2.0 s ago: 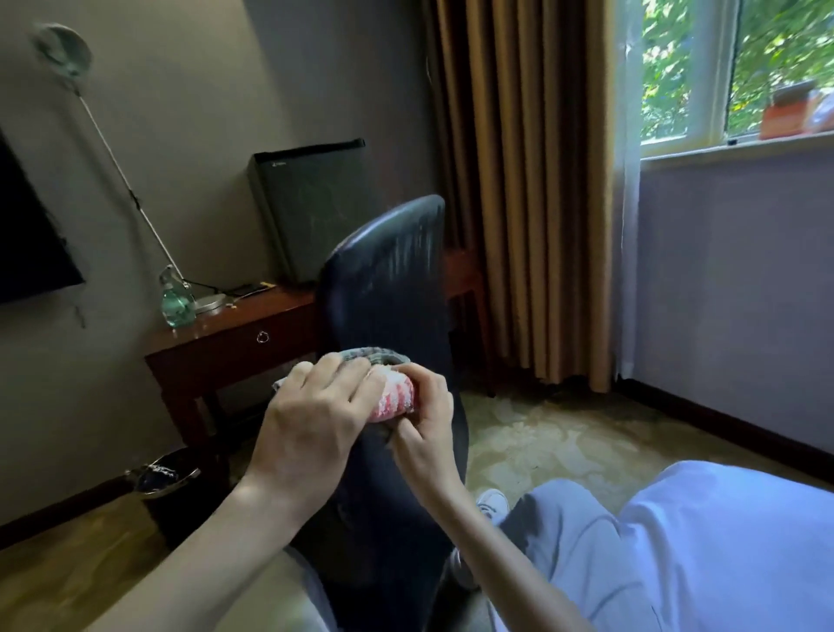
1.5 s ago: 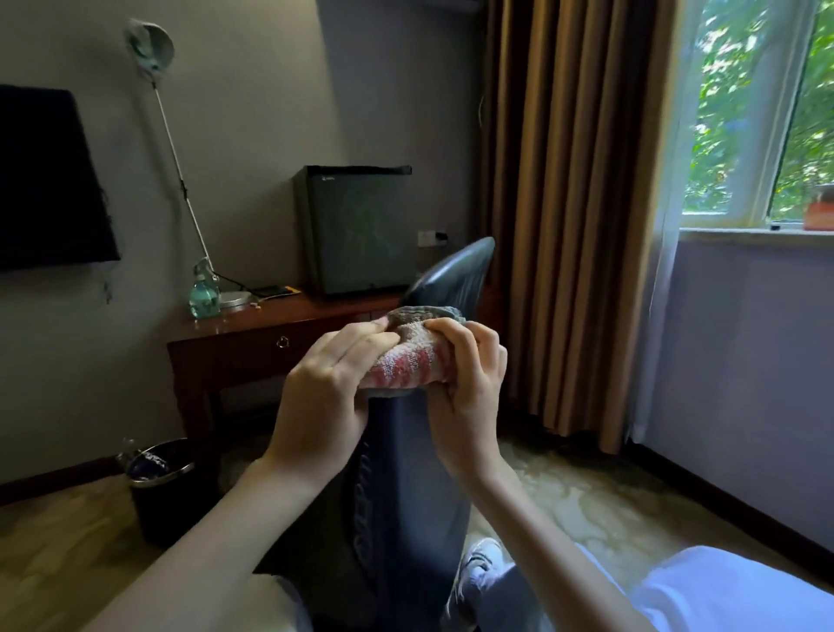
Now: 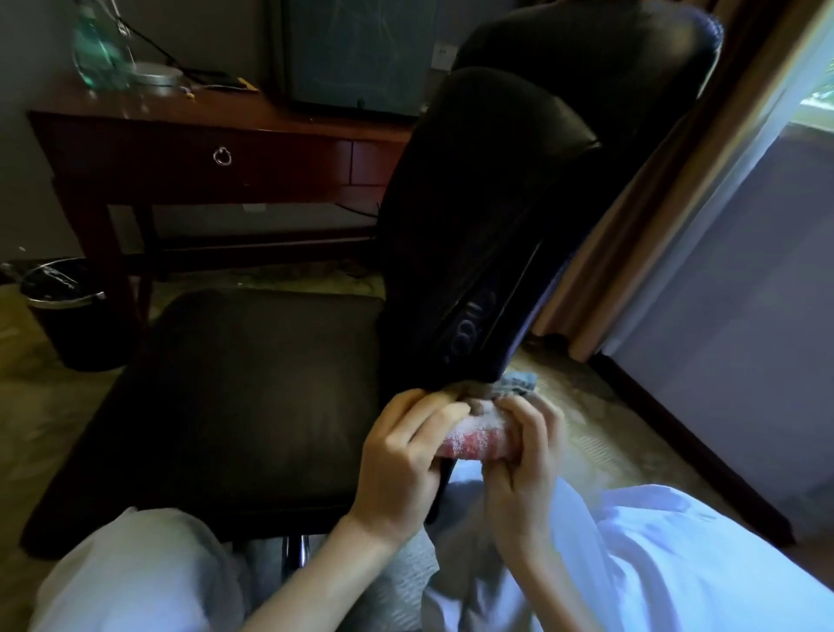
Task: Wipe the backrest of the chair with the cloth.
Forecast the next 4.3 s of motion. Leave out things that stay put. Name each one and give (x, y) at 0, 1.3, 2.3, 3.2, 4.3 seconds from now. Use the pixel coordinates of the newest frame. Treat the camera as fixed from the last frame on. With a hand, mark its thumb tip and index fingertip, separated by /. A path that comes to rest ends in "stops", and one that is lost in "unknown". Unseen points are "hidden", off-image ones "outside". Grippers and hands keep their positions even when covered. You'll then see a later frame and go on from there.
red-striped white and grey cloth: (481, 425) (491, 409) (438, 497) (531, 296) (491, 274)
black leather swivel chair: (437, 306) (418, 330) (423, 344) (359, 326) (387, 246)
left hand: (450, 417)/(463, 399) (448, 412)/(459, 392) (416, 502)/(426, 488) (471, 314)/(472, 282) (419, 296)/(431, 264)
right hand: (492, 440)/(497, 391) (509, 427)/(497, 379) (441, 514)/(444, 474) (558, 319)/(548, 249) (548, 284)/(508, 241)

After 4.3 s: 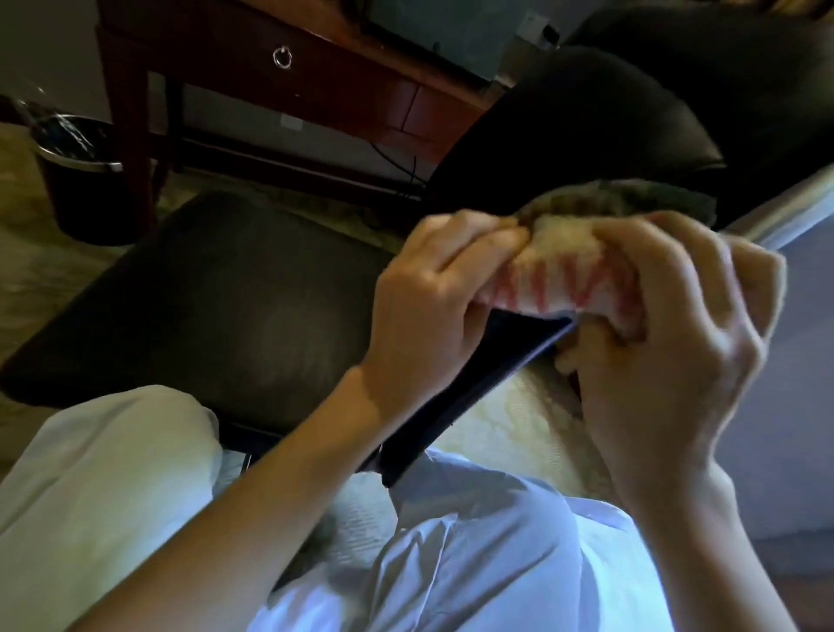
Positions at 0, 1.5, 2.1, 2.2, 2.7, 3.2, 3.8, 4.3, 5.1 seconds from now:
red-striped white and grey cloth: (573, 263) (540, 242) (387, 416) (386, 414) (526, 249) (446, 338) (406, 401) (624, 231) (395, 378)
black leather swivel chair: (476, 202) (451, 334) (441, 304) (439, 307) (462, 331) (457, 273) (453, 296) (510, 318) (483, 234)
left hand: (488, 263)/(512, 235) (499, 243)/(518, 221) (383, 418)/(386, 409) (381, 413)/(384, 402) (487, 251)/(500, 226) (431, 335)/(438, 305) (389, 399)/(400, 372) (578, 242)/(593, 199) (358, 394)/(387, 355)
right hand: (629, 290)/(609, 234) (571, 279)/(584, 227) (401, 428)/(399, 411) (401, 425)/(398, 406) (577, 274)/(576, 228) (464, 364)/(473, 332) (431, 419)/(424, 386) (692, 236)/(681, 201) (429, 401)/(424, 367)

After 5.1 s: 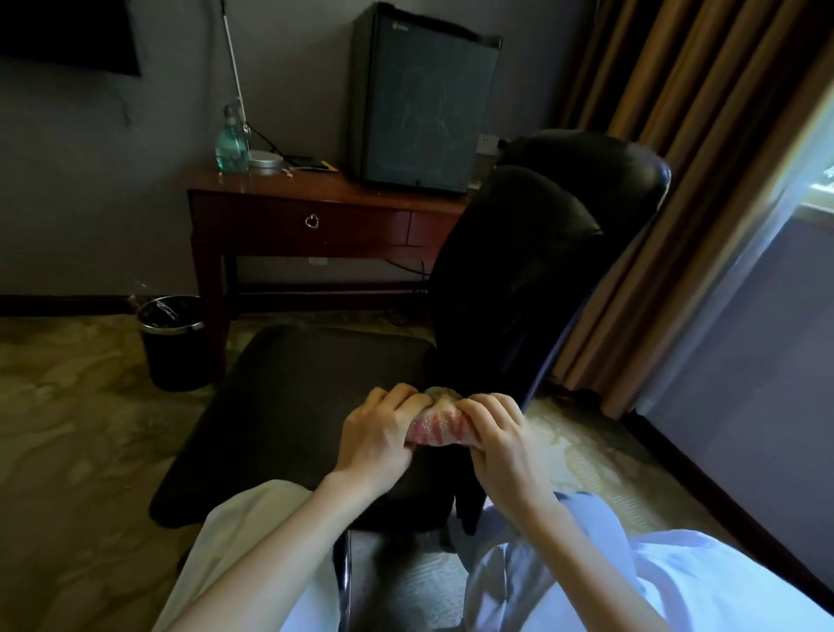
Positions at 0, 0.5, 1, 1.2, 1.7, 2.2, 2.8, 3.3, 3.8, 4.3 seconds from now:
red-striped white and grey cloth: (440, 420) (395, 361) (359, 287) (351, 278) (289, 187) (291, 82) outside outside (224, 63) (249, 168)
left hand: (416, 439)/(431, 404) (360, 376)/(376, 332) (325, 297)/(341, 259) (316, 291)/(335, 252) (261, 198)/(275, 161) (274, 87)/(284, 58) outside outside (200, 61)/(210, 53) (226, 166)/(239, 163)
right hand: (469, 430)/(459, 406) (433, 384)/(427, 337) (397, 313)/(392, 262) (390, 304)/(381, 254) (322, 211)/(313, 166) (315, 104)/(307, 67) outside outside (241, 77)/(245, 61) (254, 172)/(264, 167)

